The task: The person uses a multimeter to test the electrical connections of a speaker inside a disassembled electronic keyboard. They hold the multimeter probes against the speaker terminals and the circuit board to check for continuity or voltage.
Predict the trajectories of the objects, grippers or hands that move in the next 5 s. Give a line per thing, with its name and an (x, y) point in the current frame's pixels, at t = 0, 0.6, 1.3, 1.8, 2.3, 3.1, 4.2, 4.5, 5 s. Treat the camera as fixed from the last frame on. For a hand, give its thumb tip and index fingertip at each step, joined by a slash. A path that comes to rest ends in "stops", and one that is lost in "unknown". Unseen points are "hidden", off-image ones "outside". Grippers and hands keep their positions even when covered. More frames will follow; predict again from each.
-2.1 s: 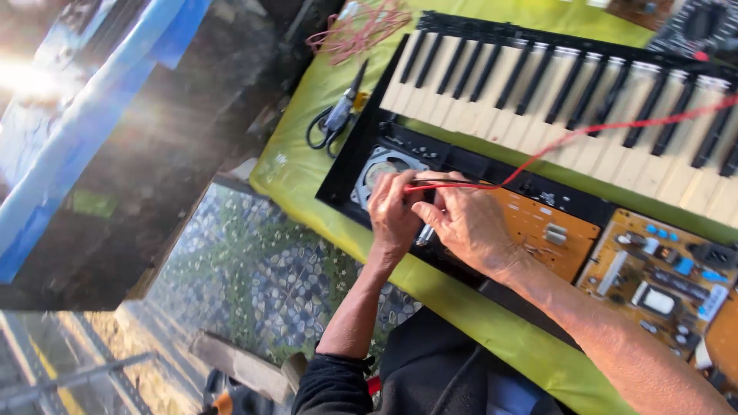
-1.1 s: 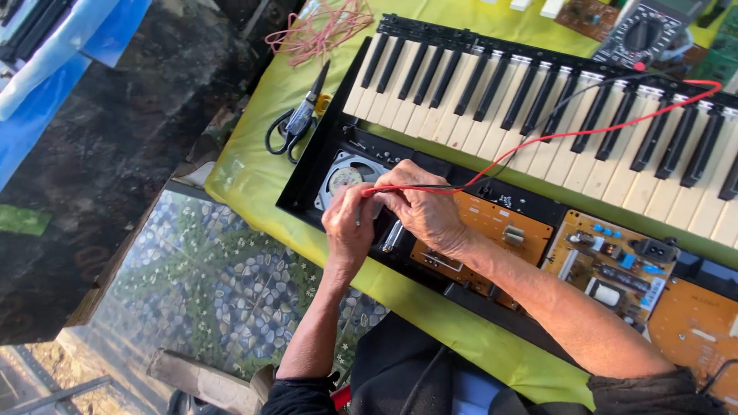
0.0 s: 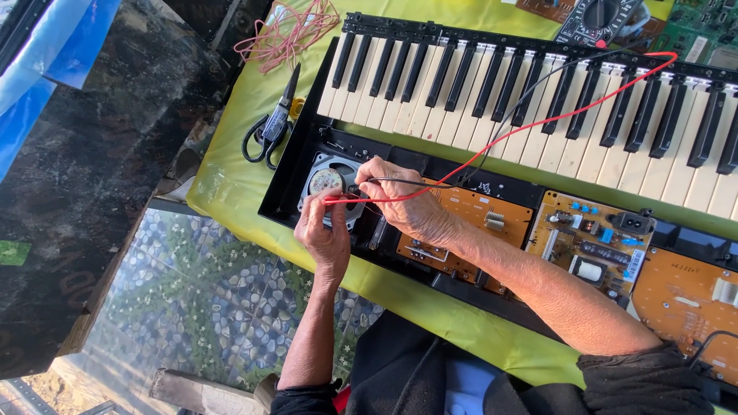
black multimeter probe: (369, 181) (362, 190) (361, 196) (360, 218) (366, 220) (372, 196) stops
left hand: (345, 194)/(342, 190) (346, 200)/(343, 200) stops
right hand: (361, 182)/(359, 183) (350, 192)/(349, 195) (356, 195)/(352, 196) (363, 226)/(364, 223) (365, 231)/(367, 228) (364, 199)/(360, 200) (370, 187)/(367, 188) (368, 191)/(366, 194) (368, 192)/(364, 195)

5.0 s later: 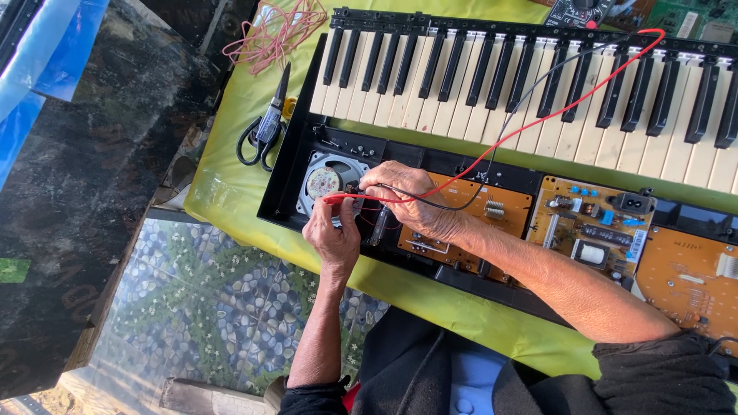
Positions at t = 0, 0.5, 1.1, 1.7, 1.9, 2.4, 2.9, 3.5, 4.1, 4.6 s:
red multimeter probe: (333, 199) (322, 211) (325, 204) (327, 204) (325, 206) (325, 210) (327, 206) (354, 190) (372, 195) (369, 200)
black multimeter probe: (371, 186) (372, 185) (370, 191) (371, 187) (372, 184) (370, 184) (373, 184) (385, 175) (389, 192) (381, 195)
left hand: (348, 196)/(343, 198) (336, 200)/(334, 198) (337, 196)/(335, 198) (340, 195)/(337, 198) (339, 197)/(337, 197) (340, 199)/(336, 197) (341, 199)/(336, 196) (363, 188)/(358, 177) (375, 196)/(372, 189) (369, 204)/(367, 194)
right hand: (365, 186)/(361, 190) (364, 186)/(361, 189) (360, 191)/(357, 194) (363, 186)/(361, 189) (363, 183)/(361, 188) (361, 184)/(363, 186) (362, 184)/(361, 184) (361, 178)/(359, 178) (362, 203)/(360, 190) (358, 205)/(357, 195)

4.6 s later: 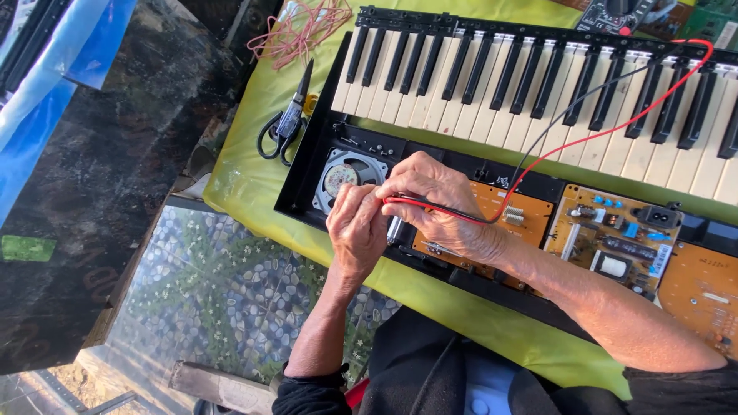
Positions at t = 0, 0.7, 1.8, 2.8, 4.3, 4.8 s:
red multimeter probe: (391, 199) (396, 163) (370, 153) (367, 165) (366, 175) (354, 189)
black multimeter probe: (404, 196) (411, 170) (380, 162) (376, 167) (377, 175) (367, 191)
left hand: (390, 204)/(388, 193) (427, 231)/(410, 215) (564, 346)/(606, 346) (601, 370)/(629, 339) (349, 213)/(337, 192) (360, 192)/(353, 175)
right hand: (380, 204)/(380, 195) (392, 165)/(397, 154) (400, 126)/(398, 117) (370, 154)/(372, 147) (352, 185)/(349, 182) (340, 200)/(337, 185)

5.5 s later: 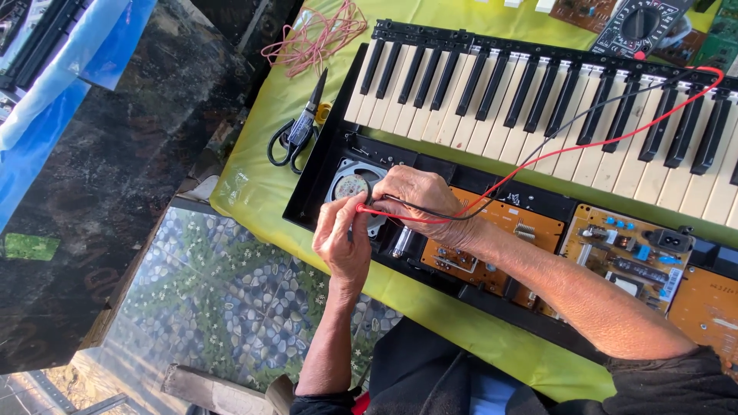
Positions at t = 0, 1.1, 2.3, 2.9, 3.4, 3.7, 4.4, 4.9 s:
right hand: (368, 204)/(371, 202) (371, 199)/(377, 196) (379, 196)/(383, 194) stops

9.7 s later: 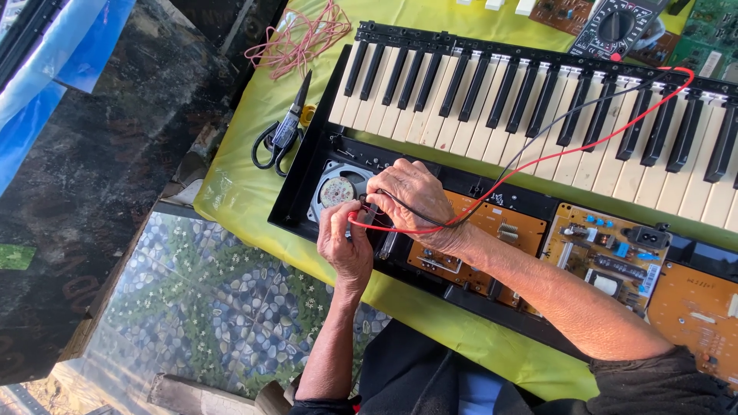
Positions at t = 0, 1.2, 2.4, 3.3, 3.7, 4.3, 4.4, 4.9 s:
red multimeter probe: (353, 217) (354, 216) (357, 217) (357, 218) (358, 217) (366, 210) (367, 208) (369, 201)
right hand: (365, 194)/(371, 193) (363, 195)/(370, 195) (366, 194)/(375, 195) (362, 197)/(370, 197) (362, 198)/(371, 197) (358, 199)/(362, 199) (360, 197)/(363, 196) (358, 208)/(361, 195)

